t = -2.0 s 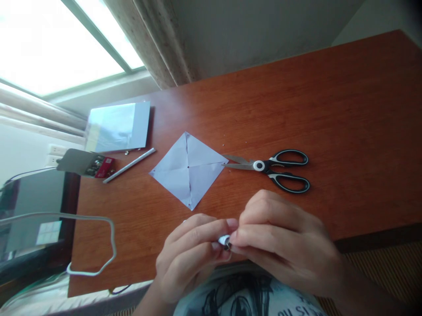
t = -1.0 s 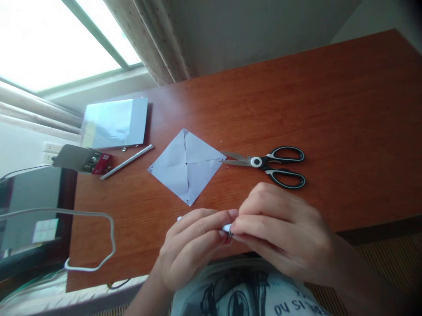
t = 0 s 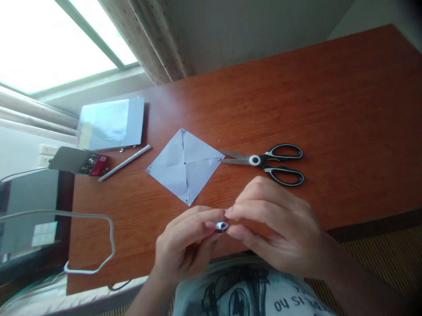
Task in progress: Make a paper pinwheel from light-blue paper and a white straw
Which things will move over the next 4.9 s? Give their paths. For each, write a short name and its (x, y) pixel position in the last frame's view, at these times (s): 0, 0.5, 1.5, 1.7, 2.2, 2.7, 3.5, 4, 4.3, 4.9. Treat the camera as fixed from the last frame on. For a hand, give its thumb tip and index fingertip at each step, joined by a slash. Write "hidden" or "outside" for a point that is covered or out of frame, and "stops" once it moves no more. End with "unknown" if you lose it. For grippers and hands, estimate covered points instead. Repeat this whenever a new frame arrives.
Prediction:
white paper straw: (220, 226) (222, 225) (222, 232) (222, 232) (223, 213) (221, 211) (226, 220) (229, 231) (234, 244) (234, 248)
left hand: (220, 232)/(226, 230) (223, 233)/(230, 229) (226, 235)/(231, 226) (225, 237)/(231, 227) (221, 221)/(231, 213) (221, 219)/(230, 213) (221, 227)/(223, 220) (223, 238)/(226, 232) (231, 254)/(233, 245) (232, 257)/(232, 257)
right hand: (232, 228)/(229, 225) (228, 233)/(227, 230) (229, 240)/(230, 236) (228, 240)/(230, 235) (233, 220)/(231, 225) (225, 218)/(223, 213) (227, 227)/(229, 227) (232, 239)/(232, 236) (240, 253)/(235, 250) (239, 259)/(233, 252)

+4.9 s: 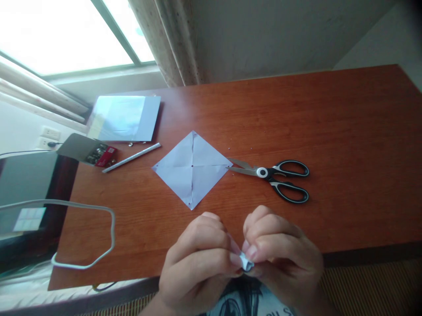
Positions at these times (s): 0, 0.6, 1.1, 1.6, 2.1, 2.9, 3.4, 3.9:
white paper straw: (245, 261) (240, 251) (236, 243) (235, 244) (235, 238) (240, 219) (236, 216) (240, 222)
left hand: (242, 270)/(242, 270) (235, 265)/(239, 256) (233, 254)/(234, 247) (230, 251)/(231, 249) (231, 246)/(232, 244) (230, 228)/(236, 226) (232, 223)/(236, 218) (239, 229)/(243, 226)
right hand: (250, 272)/(245, 265) (240, 264)/(243, 267) (243, 250)/(239, 244) (240, 246)/(237, 250) (241, 243)/(239, 244) (240, 223)/(241, 223) (240, 219)/(239, 217) (247, 223)/(247, 222)

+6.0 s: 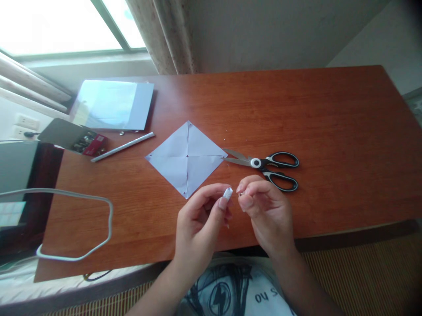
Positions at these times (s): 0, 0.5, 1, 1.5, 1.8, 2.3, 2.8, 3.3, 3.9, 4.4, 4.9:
white paper straw: (225, 198) (215, 221) (215, 216) (218, 214) (232, 211) (223, 201) (216, 225) (228, 197) stops
metal thumbtack: (240, 194) (237, 200) (236, 199) (263, 201) (266, 210) (249, 200) (238, 200) (235, 201) stops
left hand: (228, 199)/(231, 192) (225, 199)/(225, 204) (220, 197)/(221, 192) (237, 213)/(238, 209) (236, 217)/(244, 214) (233, 205)/(238, 195) (229, 198)/(230, 189) (235, 202)/(236, 194) stops
right hand: (240, 198)/(245, 201) (235, 204)/(241, 210) (236, 202)/(242, 200) (266, 204)/(266, 205) (270, 217)/(272, 219) (246, 205)/(252, 202) (237, 204)/(240, 203) (235, 206)/(239, 208) (233, 204)/(238, 207) (234, 201)/(237, 206) (234, 201)/(237, 204)

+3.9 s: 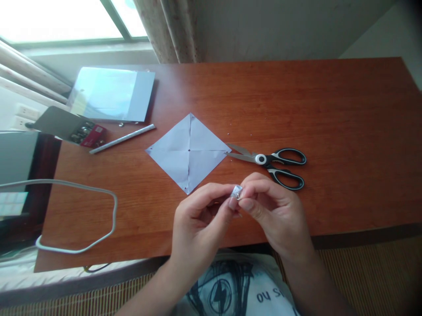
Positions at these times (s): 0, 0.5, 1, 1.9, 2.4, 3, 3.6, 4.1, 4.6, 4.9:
white paper straw: (234, 194) (234, 193) (234, 192) (235, 192) (235, 193) (234, 192) (238, 197) (234, 203) (226, 208) (224, 209)
left hand: (240, 201)/(244, 193) (240, 201)/(242, 192) (239, 200)/(242, 192) (239, 203)/(244, 196) (238, 202)/(233, 194) (236, 205)/(234, 189) (234, 209)/(238, 204) (235, 211)/(241, 207) (234, 210)/(239, 203) (237, 207)/(239, 203)

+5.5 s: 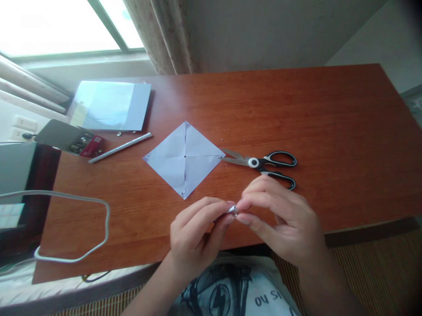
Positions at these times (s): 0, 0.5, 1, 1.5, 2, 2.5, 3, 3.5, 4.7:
white paper straw: (228, 212) (231, 211) (219, 208) (216, 212) (228, 207) (218, 228) (197, 196) (191, 195) (182, 189)
metal thumbtack: (235, 213) (237, 213) hidden hidden hidden (237, 208) (225, 195) (209, 196) (211, 184)
left hand: (230, 216)/(239, 215) (231, 217)/(240, 213) (231, 211)/(233, 204) (229, 212)/(232, 210) (234, 209)/(237, 207) (234, 213)/(232, 209) (203, 201)/(199, 197) (195, 198)/(193, 197) (183, 196)/(182, 193)
right hand: (237, 215)/(236, 215) (239, 215)/(239, 219) (237, 205)/(236, 205) (234, 207)/(232, 206) (237, 206)/(243, 205) (240, 212)/(241, 208) (224, 198)/(230, 199) (209, 198)/(213, 200) (209, 187)/(214, 191)

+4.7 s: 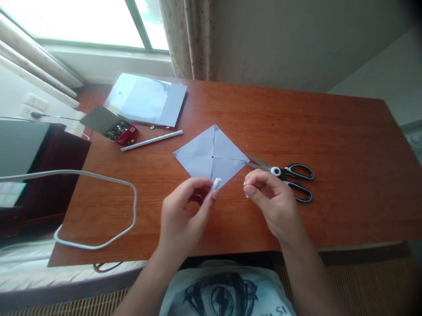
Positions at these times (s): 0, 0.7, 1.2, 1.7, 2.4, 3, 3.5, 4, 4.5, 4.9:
white paper straw: (216, 185) (187, 182) (189, 183) (200, 175) (223, 162) (209, 182) (207, 183) stops
metal thumbtack: (245, 183) (244, 186) (235, 178) (270, 165) (310, 155) (310, 166) (287, 170) hidden hidden hidden
light-blue paper square with diagonal cuts: (213, 157) (208, 182) (209, 189) (240, 176) (271, 153) (261, 184) (249, 185) (249, 190) (243, 188) (243, 188)
left hand: (217, 192)/(215, 188) (189, 188)/(187, 186) (189, 189)/(188, 186) (201, 181)/(199, 181) (230, 173)/(233, 175) (221, 176)/(218, 164) (234, 184)/(233, 179) (238, 216)/(255, 213) (228, 221)/(246, 213) (239, 215)/(245, 214)
right hand: (243, 186)/(248, 190) (244, 193)/(246, 199) (233, 180)/(237, 183) (270, 168)/(272, 170) (306, 162)/(314, 163) (309, 171)/(308, 174) (287, 171)/(288, 173) (304, 171)/(305, 170) (267, 199)/(268, 204) (250, 206)/(252, 211)

